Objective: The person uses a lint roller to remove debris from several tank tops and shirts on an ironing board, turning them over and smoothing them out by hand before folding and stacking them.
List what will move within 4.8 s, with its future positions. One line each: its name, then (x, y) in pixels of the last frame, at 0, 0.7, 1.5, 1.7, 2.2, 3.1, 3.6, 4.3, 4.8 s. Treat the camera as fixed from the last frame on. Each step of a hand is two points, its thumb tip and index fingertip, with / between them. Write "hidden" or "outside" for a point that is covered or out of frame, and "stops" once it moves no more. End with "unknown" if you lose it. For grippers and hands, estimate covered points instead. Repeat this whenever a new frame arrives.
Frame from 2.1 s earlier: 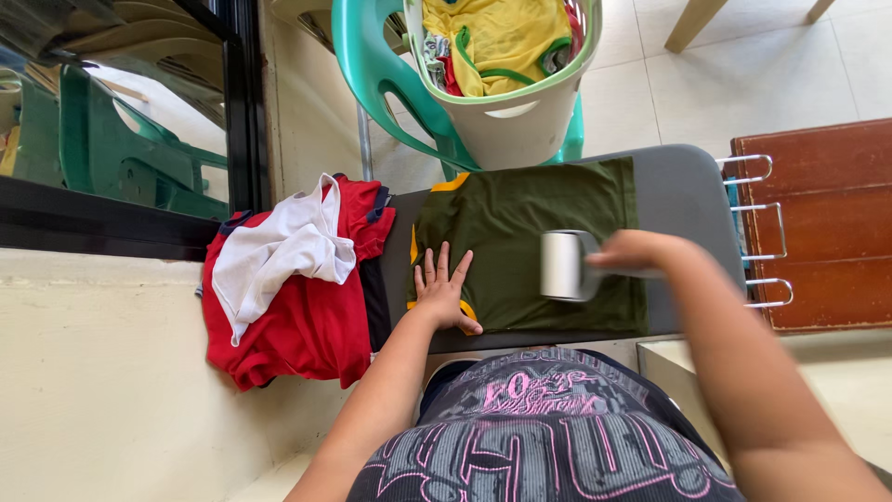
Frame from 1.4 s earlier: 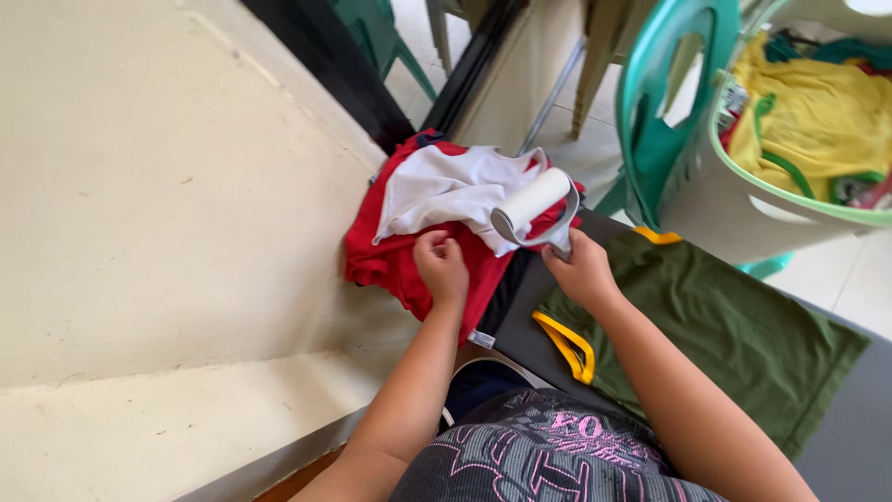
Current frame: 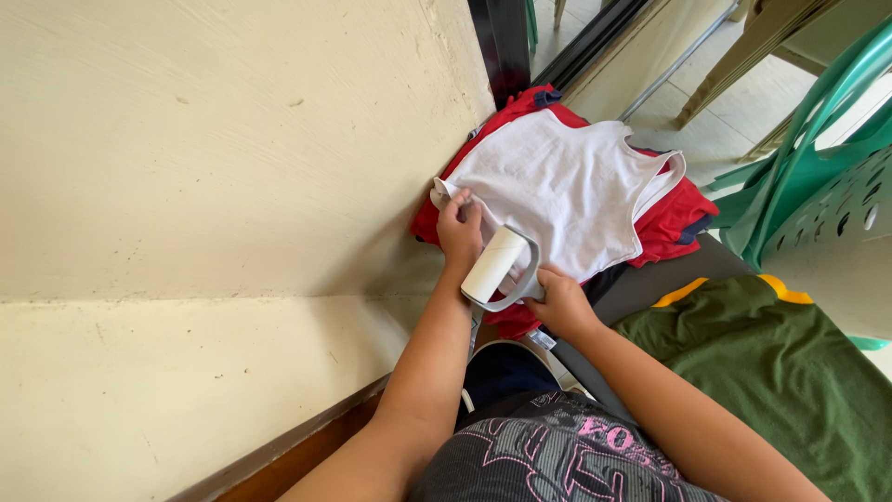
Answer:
gray-handled lint roller: (505, 271) (576, 287) (685, 404) outside (690, 370) outside (798, 431) (830, 477) (700, 386)
left hand: (475, 204)/(469, 192) (544, 262)/(511, 220) (634, 394)/(693, 331) (632, 407)/(694, 324) (622, 405)/(687, 319) unknown
right hand: (526, 301)/(527, 284) (577, 315)/(577, 300) (713, 433)/(707, 442) outside (711, 388)/(705, 393) outside (829, 457)/(821, 464) outside (718, 401)/(714, 411)

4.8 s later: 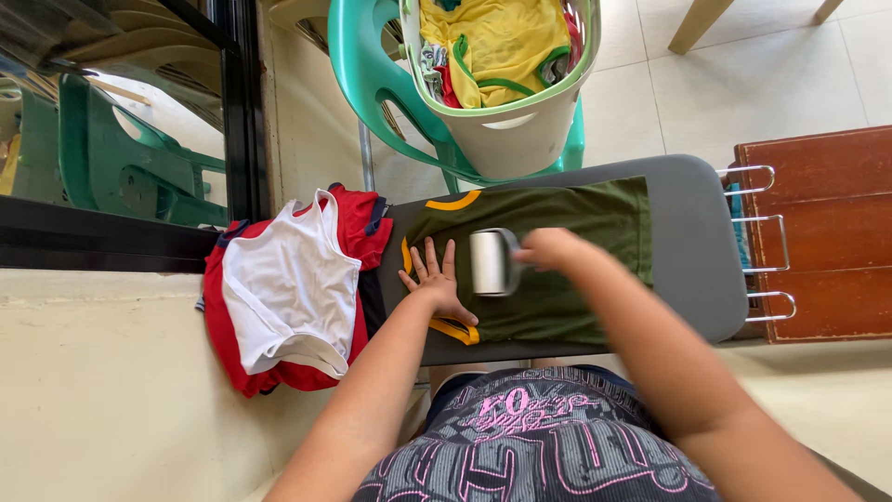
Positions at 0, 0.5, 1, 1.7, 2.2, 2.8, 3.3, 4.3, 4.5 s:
gray-handled lint roller: (500, 261) (507, 268) (660, 254) (602, 259) (731, 301) (678, 301) (519, 265) (716, 263) (691, 210)
right hand: (512, 257)/(528, 260) (523, 263)/(534, 265) (674, 248)/(700, 251) (631, 254)/(639, 258) (726, 292)/(741, 304) (697, 298)/(708, 303) (533, 271)/(540, 273) (734, 260)/(747, 270) (699, 227)/(711, 236)

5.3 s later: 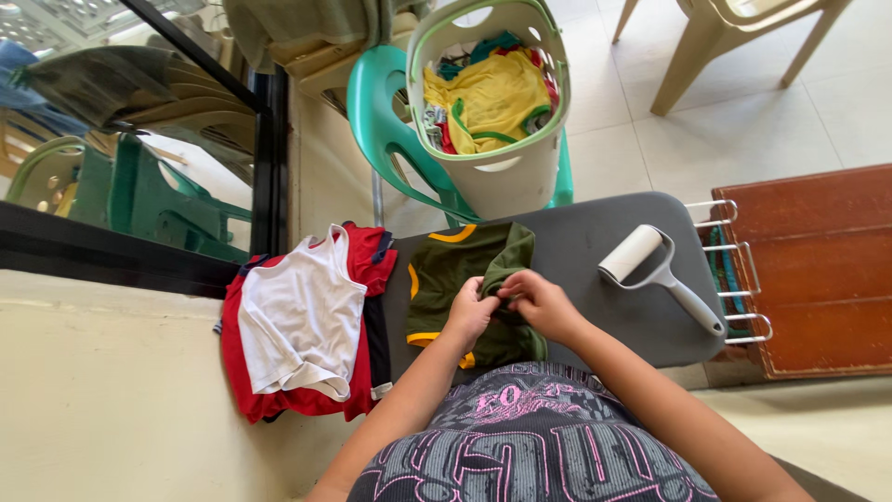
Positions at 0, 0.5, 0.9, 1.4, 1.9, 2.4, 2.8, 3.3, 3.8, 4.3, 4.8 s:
olive green tank top with yellow trim: (478, 286) (479, 245) (479, 296) (496, 281) (484, 298) (497, 262) (495, 301) (496, 288) (494, 291) (505, 286) (477, 291)
left hand: (501, 298)/(498, 283) (470, 234)/(464, 213) (469, 244)/(478, 247) (477, 261)/(478, 265) (475, 258)/(477, 263) (399, 234)/(395, 241) (482, 274)/(478, 254) (472, 270)/(464, 251) (461, 266)/(449, 251) (464, 272)/(479, 261) (469, 299)/(458, 263)
right hand: (519, 298)/(509, 288) (489, 243)/(490, 221) (505, 245)/(500, 225) (536, 216)/(533, 205) (496, 247)/(490, 255) (581, 204)/(571, 208) (491, 264)/(485, 273) (504, 258)/(490, 247) (492, 291)/(485, 270) (526, 243)/(519, 226) (495, 283)/(489, 274)

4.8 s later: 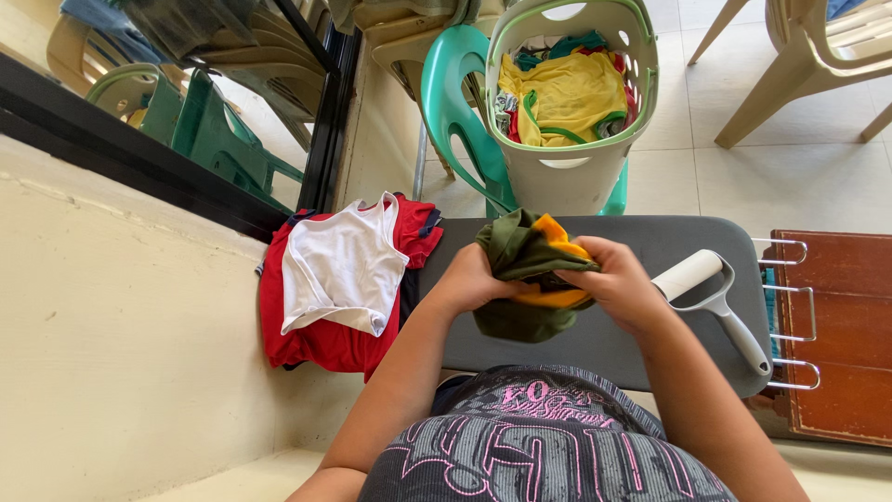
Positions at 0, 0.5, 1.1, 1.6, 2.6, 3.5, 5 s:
olive green tank top with yellow trim: (532, 275) (551, 247) (531, 254) (557, 260) (564, 257) (571, 298) (556, 241)
left hand: (524, 280)/(518, 243) (474, 241)/(487, 243) (449, 229)/(462, 230) (458, 235)/(476, 235) (470, 263)/(467, 256) (463, 297)/(483, 297) (458, 287)/(472, 278)
right hand: (556, 269)/(550, 260) (617, 216)/(620, 200) (621, 219)/(616, 219) (638, 215)/(645, 180) (606, 270)/(597, 271) (596, 368)/(578, 365) (653, 306)/(636, 292)

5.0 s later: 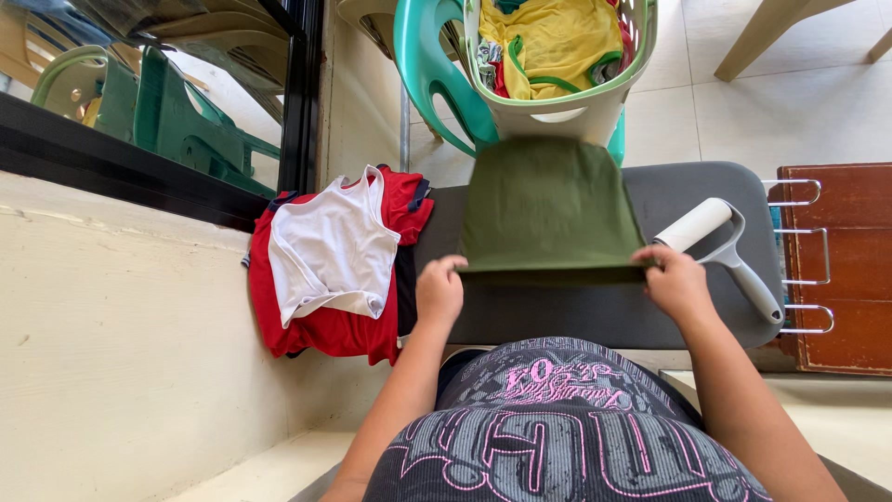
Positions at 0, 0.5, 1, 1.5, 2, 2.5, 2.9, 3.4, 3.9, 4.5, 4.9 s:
olive green tank top with yellow trim: (548, 213) (550, 213) (570, 242) (549, 245) (580, 205) (593, 209) (582, 210) (570, 207) (549, 238) (549, 276) (561, 265)
left hand: (449, 271)/(463, 260) (451, 261)/(459, 243) (528, 297)/(545, 278) (496, 255)/(498, 243) (413, 210)/(417, 195) (411, 244)/(412, 245) (523, 251)/(526, 239) (437, 212)/(437, 199) (433, 284)/(432, 277) (451, 225)/(453, 210) (431, 203)/(434, 205)
right hand: (653, 272)/(634, 259) (662, 249)/(652, 240) (537, 297)/(537, 270) (598, 316)/(581, 319) (739, 171)/(739, 164) (707, 237)/(697, 227) (650, 248)/(636, 237) (712, 213)/(700, 199) (674, 300)/(664, 300) (624, 215)/(620, 207) (655, 187)/(653, 187)

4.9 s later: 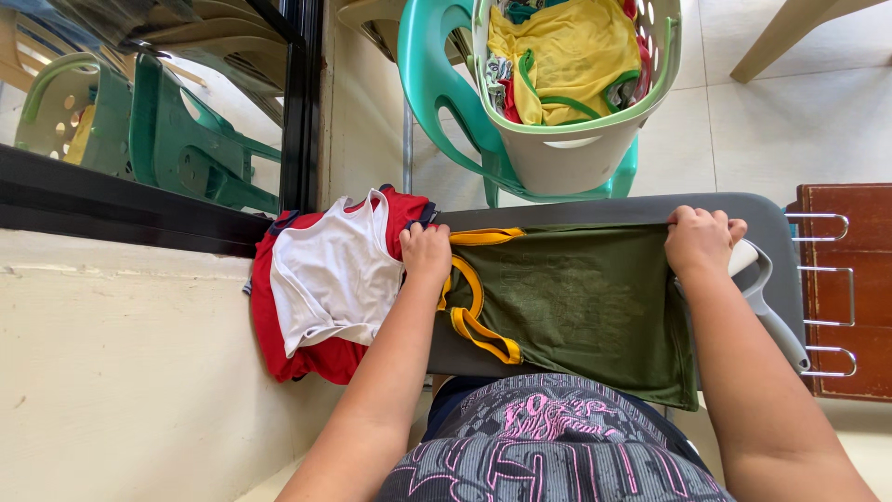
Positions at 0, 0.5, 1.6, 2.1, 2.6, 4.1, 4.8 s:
gray-handled lint roller: (750, 276) (750, 276) (750, 276) (750, 276) (737, 301) (796, 366) (729, 315)
left hand: (440, 238)/(443, 239) (524, 237)/(513, 228) (436, 323)/(442, 313) (447, 288)/(432, 259) (548, 361)/(548, 297) (513, 375)/(515, 283) (519, 369)/(509, 279)
right hand: (675, 226)/(673, 226) (615, 237)/(622, 222) (519, 383)/(515, 375) (524, 355)/(509, 334) (729, 307)/(767, 303) (773, 344)/(801, 347) (744, 310)/(766, 311)

